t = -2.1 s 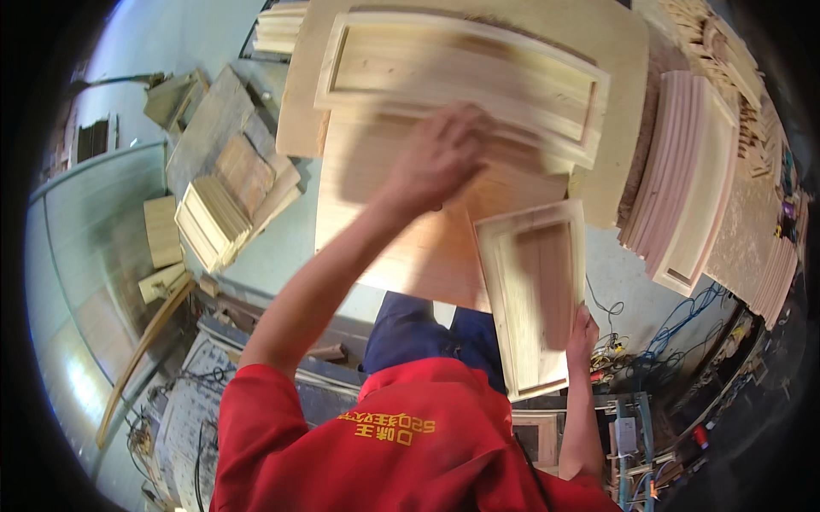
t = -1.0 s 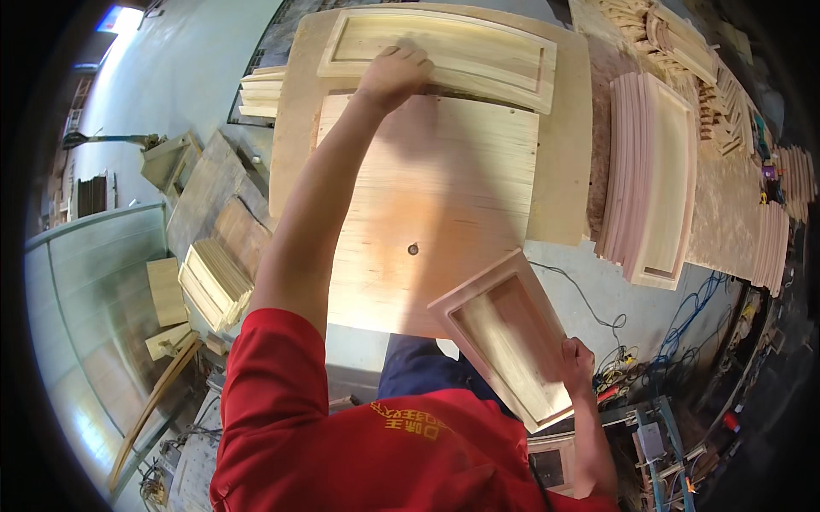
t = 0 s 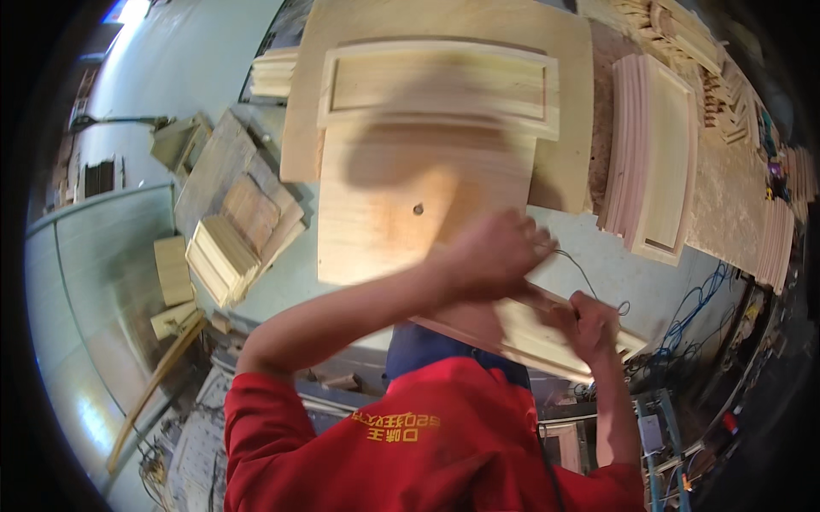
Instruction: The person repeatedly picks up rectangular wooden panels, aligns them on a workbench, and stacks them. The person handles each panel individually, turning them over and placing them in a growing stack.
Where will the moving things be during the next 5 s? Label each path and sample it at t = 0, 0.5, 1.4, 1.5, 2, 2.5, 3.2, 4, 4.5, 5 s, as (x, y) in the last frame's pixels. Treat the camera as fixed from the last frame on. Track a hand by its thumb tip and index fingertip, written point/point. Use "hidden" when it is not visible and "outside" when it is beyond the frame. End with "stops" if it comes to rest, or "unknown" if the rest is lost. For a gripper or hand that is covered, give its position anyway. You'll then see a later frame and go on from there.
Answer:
rectangular framed wooden panel: (532, 328) (601, 235) (487, 292) (486, 292) (493, 283) (509, 284) (494, 302) (481, 279) (414, 263) (359, 276)
left hand: (519, 266)/(528, 242) (544, 335)/(532, 306) (467, 289)/(461, 244) (466, 288)/(461, 243) (472, 261)/(482, 218) (507, 259)/(525, 210) (453, 280)/(450, 250) (413, 256)/(400, 222) (333, 245)/(312, 216) (294, 301)/(309, 299)
right hand: (564, 308)/(578, 316) (642, 277)/(622, 270) (529, 270)/(545, 283) (529, 270)/(545, 284) (541, 267)/(546, 286) (561, 275)/(562, 296) (605, 312)/(603, 314) (583, 289)/(577, 304) (520, 253)/(537, 273) (443, 238)/(467, 255)

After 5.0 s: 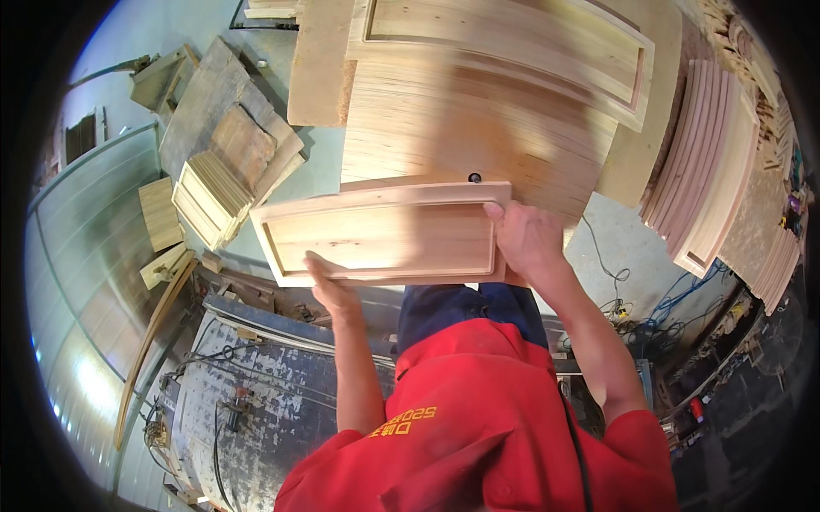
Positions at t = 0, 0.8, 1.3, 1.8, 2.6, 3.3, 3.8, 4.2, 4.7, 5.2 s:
rectangular framed wooden panel: (382, 236) (469, 274) (531, 267) (522, 255) (444, 228) (366, 233) (332, 322) (330, 342) (332, 331) (336, 320)
left hand: (303, 261)/(316, 251) (503, 272)/(483, 244) (462, 229)/(446, 203) (435, 209)/(426, 184) (324, 190)/(305, 174) (255, 221)/(260, 226) (213, 385)/(198, 347) (304, 259)/(315, 228) (338, 251)/(339, 232) (336, 235)/(341, 218)
right hand: (490, 206)/(510, 225) (580, 279)/(596, 253) (613, 290)/(608, 295) (613, 281)/(606, 285) (563, 232)/(569, 250) (467, 210)/(489, 228) (424, 317)/(410, 298) (459, 277)/(444, 267) (442, 247)/(435, 231) (442, 234)/(438, 218)

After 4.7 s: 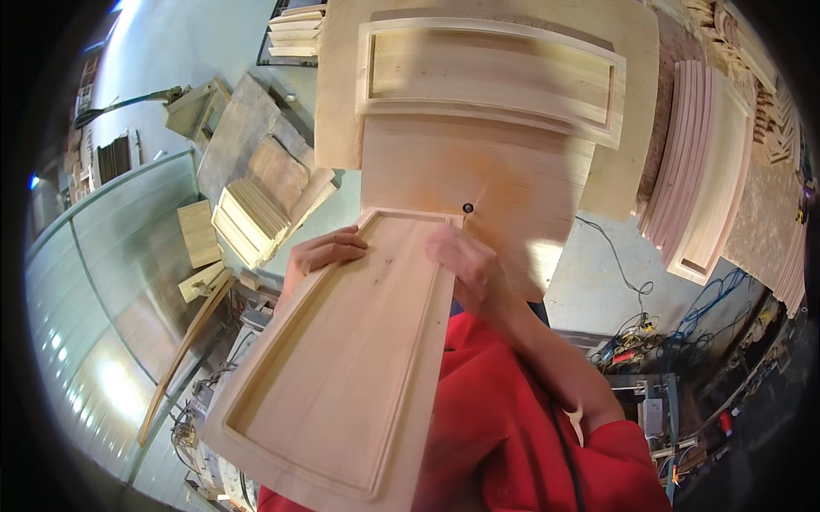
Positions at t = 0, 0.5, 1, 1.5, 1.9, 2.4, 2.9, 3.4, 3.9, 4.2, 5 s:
rectangular framed wooden panel: (352, 330) (354, 321) (388, 331) (464, 339) (503, 344) (356, 264) (329, 336) (340, 321) (370, 328) (403, 335) (494, 345)
left hand: (357, 268)/(359, 254) (355, 256)/(360, 243) (390, 270)/(390, 244) (442, 270)/(450, 252) (468, 268)/(482, 259) (302, 306)/(315, 291) (335, 293)/(344, 264) (346, 291)/(353, 264) (372, 296)/(378, 262) (408, 293)/(409, 260) (471, 296)/(481, 270)
right hand: (441, 264)/(434, 252) (439, 254)/(436, 241) (469, 259)/(469, 244) (523, 270)/(522, 254) (551, 277)/(547, 262) (442, 319)/(431, 262) (412, 273)/(397, 265) (434, 266)/(417, 248) (453, 269)/(441, 248) (476, 270)/(471, 251) (539, 287)/(539, 268)

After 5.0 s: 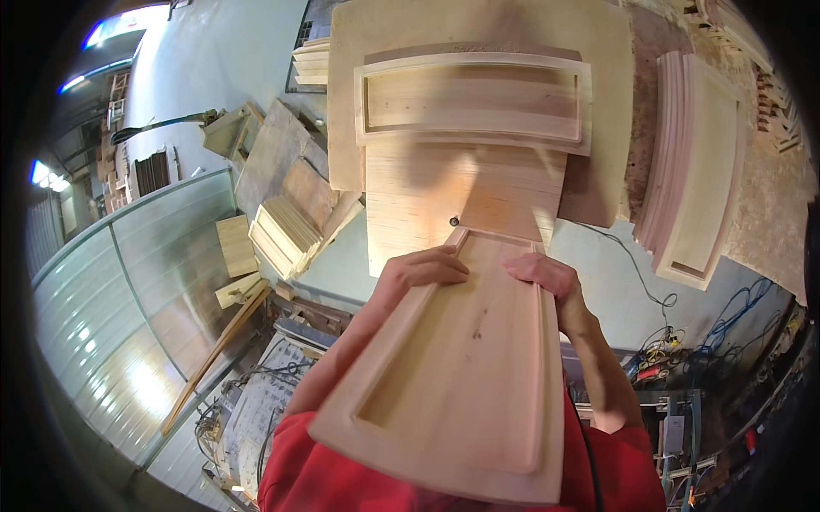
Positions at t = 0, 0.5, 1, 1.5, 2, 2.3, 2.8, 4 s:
rectangular framed wooden panel: (471, 343) (453, 269) (521, 288) (539, 289) (503, 274) (475, 263) (431, 252) (318, 252)
left hand: (449, 299)/(460, 277) (320, 244)/(336, 244) (413, 245)/(426, 263) (446, 253)/(453, 273) (398, 239)/(406, 256) (356, 230)/(364, 243) (299, 221)/(307, 234) (187, 236)/(192, 248)
right hand: (517, 293)/(516, 276) (516, 302)/(511, 295) (627, 334)/(622, 318) (642, 335)/(635, 322) (627, 318)/(622, 306) (601, 306)/(600, 295) (553, 292)/(550, 277) (420, 291)/(408, 256)

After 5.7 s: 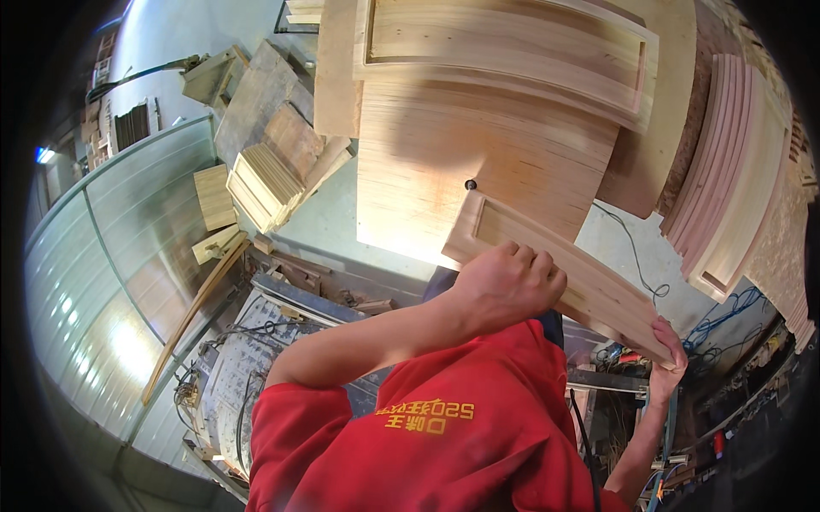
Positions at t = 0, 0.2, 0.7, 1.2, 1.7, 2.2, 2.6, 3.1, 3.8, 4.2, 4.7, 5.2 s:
rectangular framed wooden panel: (564, 275) (552, 265) (516, 240) (482, 218) (436, 203) (386, 192) (353, 188) (342, 189) (519, 46) (517, 38) (522, 58) (522, 58)
rectangular framed wooden panel: (752, 189) (752, 189) (752, 189) (752, 189) (752, 189) (752, 189) (752, 189) (752, 189) (752, 189) (752, 189) (743, 222) (586, 279)
left hand: (534, 285)/(536, 276) (515, 277)/(519, 267) (459, 253)/(464, 241) (401, 234)/(408, 223) (343, 218)/(350, 209) (290, 199)/(299, 192) (261, 193)/(271, 181) (239, 206)/(247, 192) (376, 99)/(356, 77) (357, 82)/(342, 76) (577, 236)/(578, 194) (571, 319)/(572, 305)
right hand: (653, 351)/(656, 335) (651, 347)/(652, 330) (637, 319)/(638, 305) (611, 301)/(614, 286) (576, 295)/(572, 267) (501, 275)/(507, 245) (447, 258)/(458, 232) (480, 255)/(469, 233) (622, 137)/(656, 100) (639, 142)/(658, 128) (708, 259)/(724, 254) (649, 282)/(642, 297)

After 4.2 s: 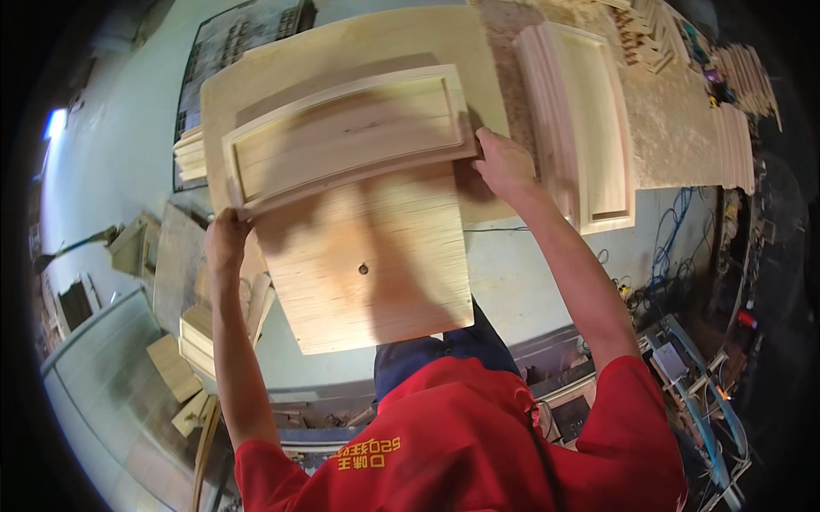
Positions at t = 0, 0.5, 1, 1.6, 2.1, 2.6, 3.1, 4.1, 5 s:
rectangular framed wooden panel: (346, 136) (350, 153) stops
rectangular framed wooden panel: (593, 125) (599, 153) (497, 290) (456, 304) (454, 300) (463, 285) (475, 285) (472, 291) (450, 300)
left hand: (252, 220)/(238, 219) (459, 261)/(443, 229) (503, 329)/(500, 318) (438, 312)/(416, 278) (426, 306)/(412, 271) (438, 273)/(438, 237) (465, 269)/(473, 234) (478, 342)/(472, 335) (429, 307)/(408, 274)
right hand: (483, 159)/(494, 137) (590, 205)/(602, 190) (554, 258)/(560, 274) (489, 263)/(513, 269) (492, 264)/(513, 273) (510, 252)/(518, 272) (526, 259)/(533, 277) (511, 243)/(521, 253) (478, 256)/(501, 261)

